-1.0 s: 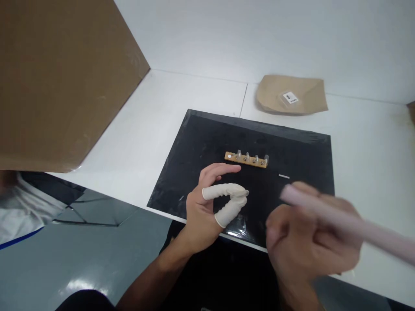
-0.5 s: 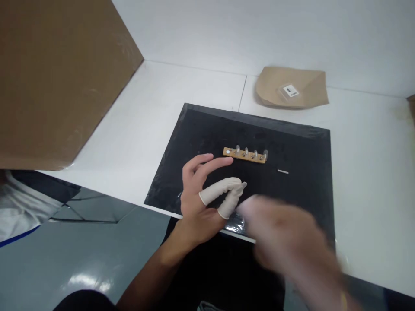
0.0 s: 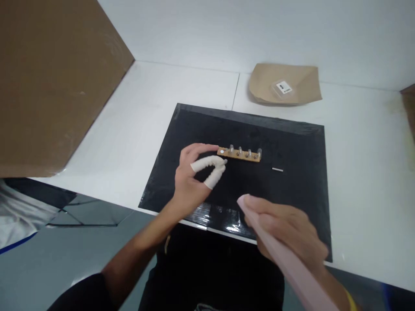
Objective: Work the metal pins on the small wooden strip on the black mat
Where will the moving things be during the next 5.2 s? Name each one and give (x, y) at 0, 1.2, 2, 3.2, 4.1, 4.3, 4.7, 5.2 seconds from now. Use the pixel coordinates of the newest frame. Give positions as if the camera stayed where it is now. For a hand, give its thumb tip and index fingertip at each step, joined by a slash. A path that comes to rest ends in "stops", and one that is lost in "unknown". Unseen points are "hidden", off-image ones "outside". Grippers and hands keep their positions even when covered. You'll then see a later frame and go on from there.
pink pen-shaped tool: hidden (275, 214) (257, 208) (255, 201) (256, 205) (257, 206) (259, 208) (261, 209)
small metal pin: (225, 162) (223, 148) stops
small metal pin: (231, 149) (231, 149) (231, 149) (231, 149) (216, 170) (212, 176) (205, 173) (208, 167)
left hand: (222, 163)/(223, 164) (219, 160)/(217, 143) (221, 157)/(228, 139) (233, 156)/(230, 151) (227, 162)/(230, 162) (214, 174)/(216, 173) (207, 174)/(207, 171) (209, 172)/(209, 158)

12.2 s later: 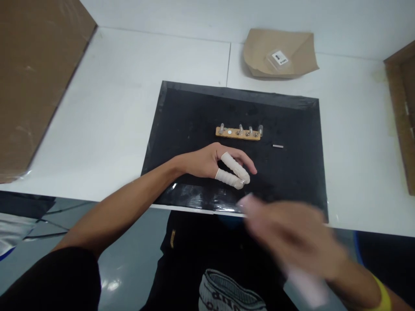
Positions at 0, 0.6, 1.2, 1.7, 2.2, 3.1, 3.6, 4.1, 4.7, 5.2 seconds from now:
pink pen-shaped tool: hidden (380, 198) (309, 161) (309, 151) (311, 151) (313, 151) (352, 182) (320, 177) (333, 172) (321, 152)
small metal pin: (243, 182) (242, 181) (246, 201) (244, 204) (245, 200) (237, 184) (236, 182) (237, 183) (235, 187) (238, 190)
left hand: (240, 190)/(252, 185) (240, 190)/(251, 185) (242, 213)/(259, 202) (241, 213)/(259, 205) (241, 208)/(258, 199) (237, 202)/(252, 189) (235, 198)/(248, 190) (234, 200)/(252, 188) (237, 207)/(253, 193) (236, 210)/(251, 197)

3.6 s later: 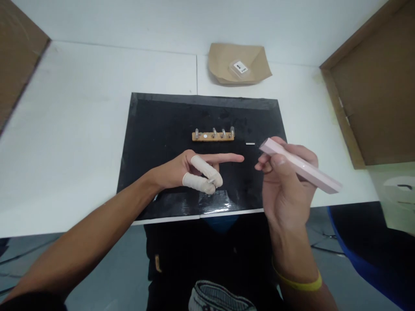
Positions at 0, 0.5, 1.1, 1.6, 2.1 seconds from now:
pink pen-shaped tool: (301, 165) (276, 165) (281, 159) (269, 144) (271, 127)
left hand: (213, 198)/(223, 188) (212, 200)/(226, 185) (214, 206)/(227, 190) (214, 209)/(225, 193) (208, 207)/(220, 192)
right hand: (272, 154)/(284, 147) (265, 165)/(275, 156) (277, 160)/(287, 148) (268, 152)/(279, 135) (280, 134)/(287, 124)

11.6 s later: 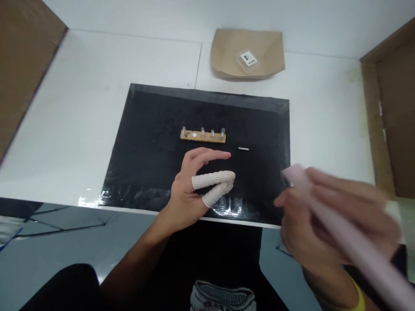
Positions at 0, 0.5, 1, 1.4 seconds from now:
pink pen-shaped tool: (347, 235) (274, 220) (266, 218) (265, 216)
small metal pin: (230, 184) (195, 136) (200, 134) (200, 134)
left hand: (229, 182)/(237, 178) (194, 138)/(195, 135) (199, 138)/(200, 135) (199, 139)/(199, 135)
right hand: (269, 201)/(292, 186) (244, 204)/(250, 200) (239, 203)/(244, 200) (238, 203)/(242, 200)

